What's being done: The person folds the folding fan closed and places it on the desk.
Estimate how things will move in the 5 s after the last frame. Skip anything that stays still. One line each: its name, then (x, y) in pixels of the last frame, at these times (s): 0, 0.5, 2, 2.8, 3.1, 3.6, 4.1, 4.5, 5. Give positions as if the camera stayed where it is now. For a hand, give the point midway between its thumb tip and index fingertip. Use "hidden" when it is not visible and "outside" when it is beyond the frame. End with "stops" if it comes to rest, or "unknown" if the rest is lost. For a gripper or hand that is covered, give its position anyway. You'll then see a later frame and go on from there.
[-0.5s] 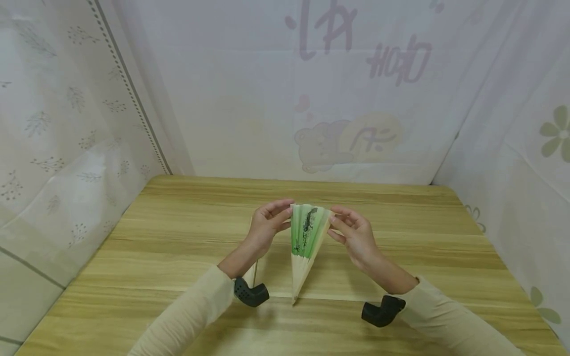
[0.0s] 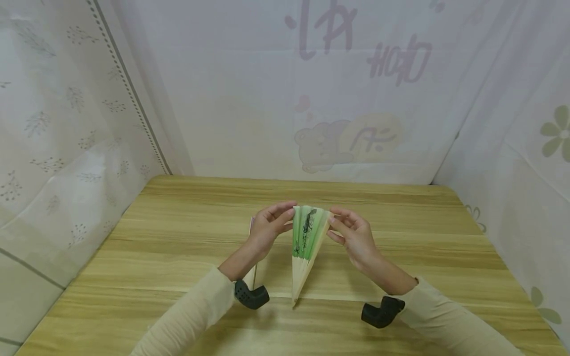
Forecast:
left hand: (287, 208) (290, 211) (295, 214) (299, 217) stops
right hand: (323, 216) (325, 215) (319, 213) (318, 213) (317, 213) (314, 214) stops

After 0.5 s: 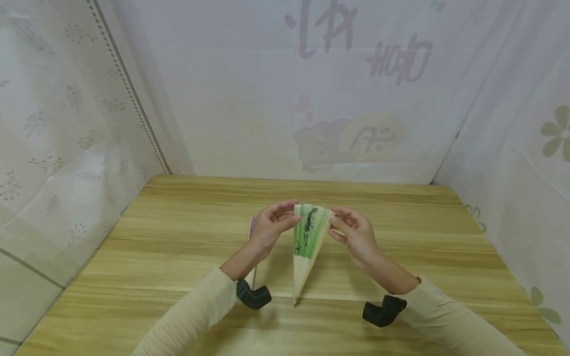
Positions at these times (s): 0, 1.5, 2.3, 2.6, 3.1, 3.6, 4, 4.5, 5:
left hand: (290, 211) (295, 213) (299, 217) (299, 216) (300, 217) (302, 217) (303, 216) (303, 216) (302, 211)
right hand: (325, 215) (319, 213) (318, 213) (317, 213) (314, 214) (313, 216) (313, 215) (310, 215) (307, 209)

